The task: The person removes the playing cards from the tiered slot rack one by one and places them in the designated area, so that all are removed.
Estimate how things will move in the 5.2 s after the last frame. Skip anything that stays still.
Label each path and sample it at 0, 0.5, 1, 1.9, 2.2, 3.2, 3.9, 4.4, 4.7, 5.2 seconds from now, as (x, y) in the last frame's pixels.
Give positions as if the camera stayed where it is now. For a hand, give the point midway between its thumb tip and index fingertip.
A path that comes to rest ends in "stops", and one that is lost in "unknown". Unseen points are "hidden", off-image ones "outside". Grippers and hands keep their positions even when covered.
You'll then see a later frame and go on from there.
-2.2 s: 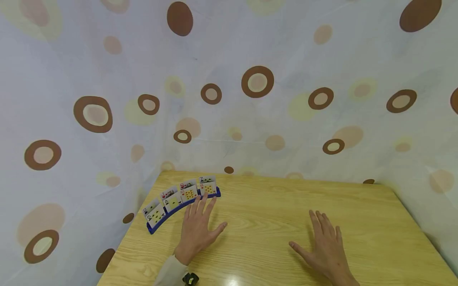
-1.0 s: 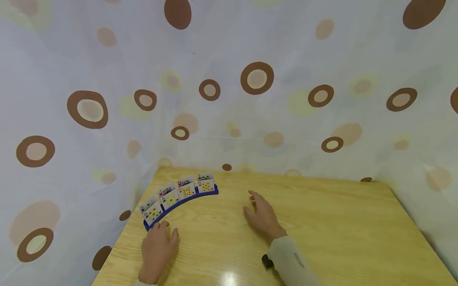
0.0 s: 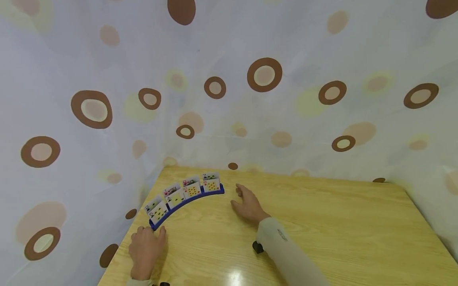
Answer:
blue curved card rack: (184, 202) (184, 202) (184, 202) (196, 207) (206, 207) (239, 208) (250, 208) (257, 210) stops
eight of diamonds card: (212, 185) (212, 185) (212, 185) (225, 195) (236, 199) (270, 207) (283, 209) (290, 212) stops
ten of diamonds card: (192, 191) (192, 191) (192, 191) (204, 197) (214, 199) (248, 202) (260, 203) (267, 204) stops
ace of clubs card: (175, 199) (175, 199) (175, 199) (186, 203) (196, 204) (229, 202) (241, 202) (248, 202) stops
left hand: (166, 230) (165, 228) (165, 228) (169, 226) (178, 226) (209, 212) (220, 212) (227, 210) stops
right hand: (239, 190) (234, 191) (230, 191) (240, 201) (250, 204) (283, 213) (295, 216) (302, 220) stops

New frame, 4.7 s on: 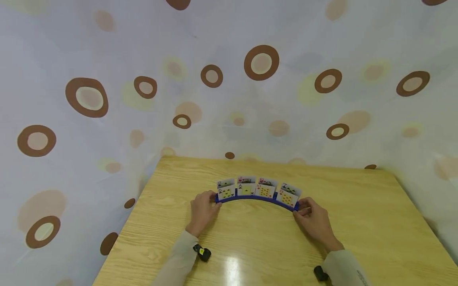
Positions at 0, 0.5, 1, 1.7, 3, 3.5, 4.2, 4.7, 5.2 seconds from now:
eight of diamonds card: (287, 199) (287, 198) (287, 199) (288, 198) (268, 212) (258, 226) (260, 230) stops
right hand: (298, 206) (298, 206) (298, 207) (301, 202) (282, 211) (272, 223) (274, 226) (275, 221) (281, 199)

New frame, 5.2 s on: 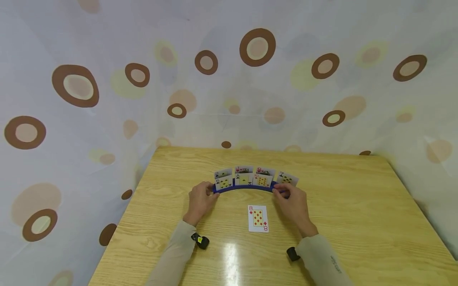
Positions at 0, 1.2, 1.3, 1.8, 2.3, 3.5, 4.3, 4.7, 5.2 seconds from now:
ten of diamonds card: (262, 180) (262, 181) (263, 181) (265, 185) (271, 192) (281, 214) (280, 217) stops
right hand: (278, 188) (273, 182) (274, 182) (277, 188) (283, 196) (294, 215) stops

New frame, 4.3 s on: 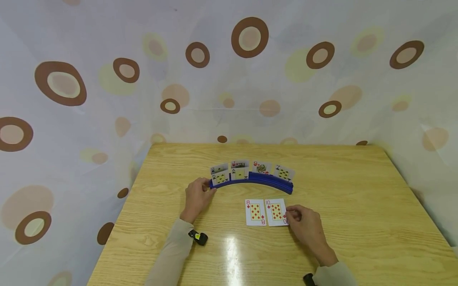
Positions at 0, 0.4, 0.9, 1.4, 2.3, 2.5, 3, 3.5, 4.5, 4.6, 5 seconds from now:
right hand: (290, 209) (289, 211) (290, 210) (282, 200) (267, 185) (266, 182) (259, 175) (254, 171) (252, 173) (253, 173) (256, 173)

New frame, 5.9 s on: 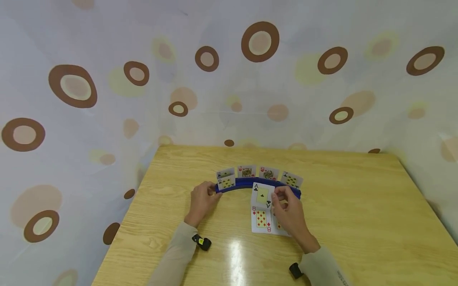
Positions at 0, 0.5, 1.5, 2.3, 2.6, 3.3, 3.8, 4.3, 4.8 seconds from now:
ace of clubs card: (263, 195) (271, 204) (286, 214) (298, 220) (301, 220) (306, 225) (302, 224) stops
right hand: (276, 192) (285, 199) (299, 205) (310, 210) (314, 212) (318, 217) (318, 216) (318, 215) (315, 210)

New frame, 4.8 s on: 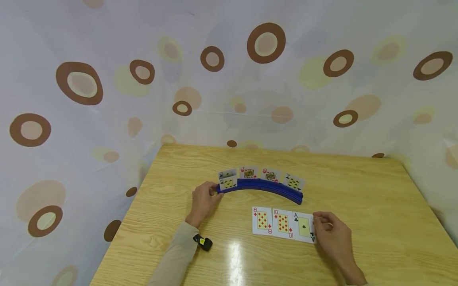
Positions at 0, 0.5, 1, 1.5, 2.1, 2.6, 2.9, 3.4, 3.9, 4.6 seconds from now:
right hand: (316, 213) (301, 203) (280, 196) (270, 192) (263, 188) (255, 187) (251, 186) (247, 188) (245, 188) (241, 184)

